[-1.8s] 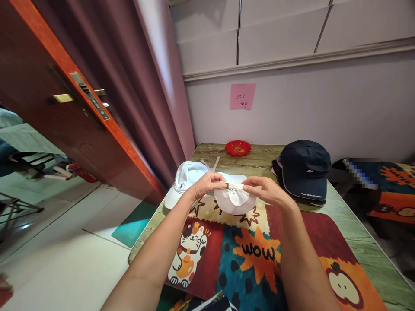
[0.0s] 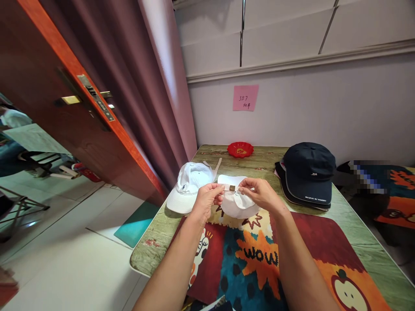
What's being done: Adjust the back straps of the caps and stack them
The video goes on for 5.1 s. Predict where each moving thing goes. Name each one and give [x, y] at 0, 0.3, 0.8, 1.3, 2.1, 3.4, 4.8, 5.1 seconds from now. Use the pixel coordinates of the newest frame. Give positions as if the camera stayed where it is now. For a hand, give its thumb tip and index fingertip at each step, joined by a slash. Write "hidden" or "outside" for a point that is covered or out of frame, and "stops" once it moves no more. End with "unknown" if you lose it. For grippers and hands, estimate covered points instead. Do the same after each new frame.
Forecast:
white CK logo cap: [237, 200] [237, 201] [237, 201] [237, 202] [238, 201] [239, 198] [233, 187] [236, 184]
left hand: [228, 186]/[224, 189] [232, 189]/[225, 190] [231, 189]/[221, 192] [235, 192]/[233, 182] [234, 191]/[232, 187] [222, 192]/[224, 188] [205, 171]/[219, 168] [205, 169]/[224, 167]
right hand: [239, 189]/[240, 193] [236, 189]/[236, 193] [235, 190]/[237, 194] [235, 189]/[236, 194] [235, 188]/[235, 194] [259, 198]/[254, 193] [256, 170]/[239, 169] [258, 170]/[241, 168]

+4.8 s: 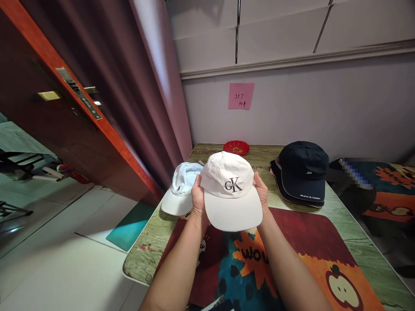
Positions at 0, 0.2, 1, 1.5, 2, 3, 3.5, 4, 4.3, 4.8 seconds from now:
white CK logo cap: [230, 188] [233, 185] [224, 170] [280, 137] [302, 160] [302, 164] [301, 166] [300, 164] [299, 163] [296, 164]
right hand: [253, 171]/[236, 169] [255, 170]/[238, 168] [250, 176]/[239, 173] [297, 152]/[300, 143] [312, 179]/[316, 177] unknown

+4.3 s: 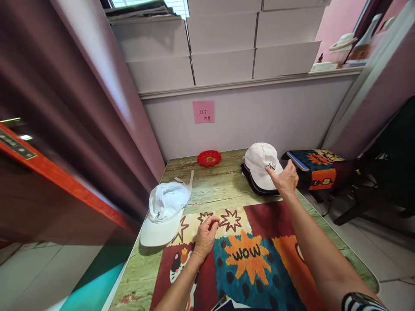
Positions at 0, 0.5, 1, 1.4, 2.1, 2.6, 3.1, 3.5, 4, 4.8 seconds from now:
white cap with pony logo: [164, 211] [164, 211] [164, 211] [165, 210] [168, 206] [193, 200] [227, 207] [226, 219] [217, 210] [219, 212]
left hand: [218, 222]/[220, 223] [218, 223]/[221, 224] [220, 224]/[222, 226] [183, 199]/[182, 197] [156, 192]/[155, 198] [179, 180]/[178, 185] unknown
right hand: [267, 169]/[290, 161] [258, 178]/[277, 169] [231, 191]/[234, 184] [230, 192]/[229, 193] [228, 189]/[227, 190] [224, 188]/[209, 192] [247, 180]/[227, 178] [244, 182]/[223, 182] [236, 180]/[230, 178] [223, 201]/[227, 206]

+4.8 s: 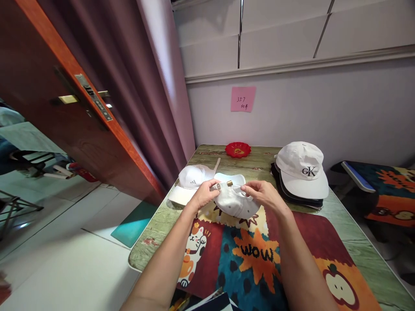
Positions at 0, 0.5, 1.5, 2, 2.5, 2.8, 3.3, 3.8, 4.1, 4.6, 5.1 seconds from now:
white cap with pony logo: [235, 199] [236, 202] [237, 207] [238, 207] [236, 203] stops
left hand: [219, 193]/[225, 188] [229, 193]/[229, 187] [231, 203]/[234, 200] [229, 202]/[232, 197] [235, 195]/[236, 189] [232, 193]/[233, 188] [223, 190]/[221, 186] [226, 190]/[224, 184] stops
right hand: [242, 188]/[245, 195] [239, 190]/[239, 193] [239, 204]/[240, 200] [238, 202]/[239, 198] [235, 186]/[242, 187] [239, 179]/[240, 184] [243, 186]/[241, 194] [234, 185]/[236, 194] [232, 186]/[235, 195] [232, 186]/[232, 193] [232, 190]/[235, 198]

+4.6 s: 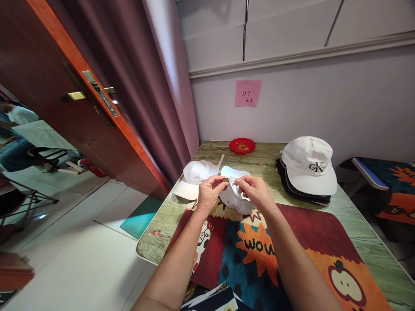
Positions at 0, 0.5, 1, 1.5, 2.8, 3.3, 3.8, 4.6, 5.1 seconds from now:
left hand: [229, 184]/[226, 179] [230, 186]/[227, 181] [233, 191]/[233, 185] [232, 192]/[233, 189] [230, 192]/[232, 187] [231, 193]/[232, 188] [233, 194]/[233, 190] [234, 191]/[235, 192] [234, 189]/[234, 191]
right hand: [236, 180]/[236, 188] [235, 184]/[238, 192] [240, 187]/[244, 195] [237, 188]/[240, 195] [238, 190]/[240, 193] [239, 191]/[242, 194] [240, 185]/[241, 193] [241, 191]/[246, 195] [241, 192]/[245, 195]

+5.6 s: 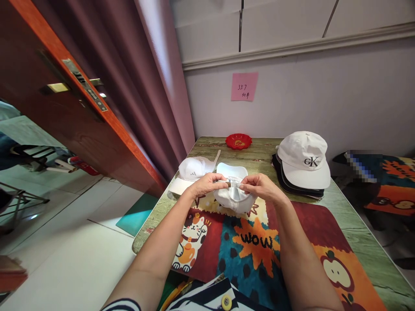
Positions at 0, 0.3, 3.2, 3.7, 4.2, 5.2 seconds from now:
white cap with pony logo: [234, 192] [234, 187] [218, 176] [227, 165] [312, 107] [302, 156]
right hand: [239, 188]/[245, 193] [253, 182]/[247, 181] [246, 176]/[239, 176] [261, 167]/[253, 166] [343, 135]/[341, 122] [321, 176]/[324, 178]

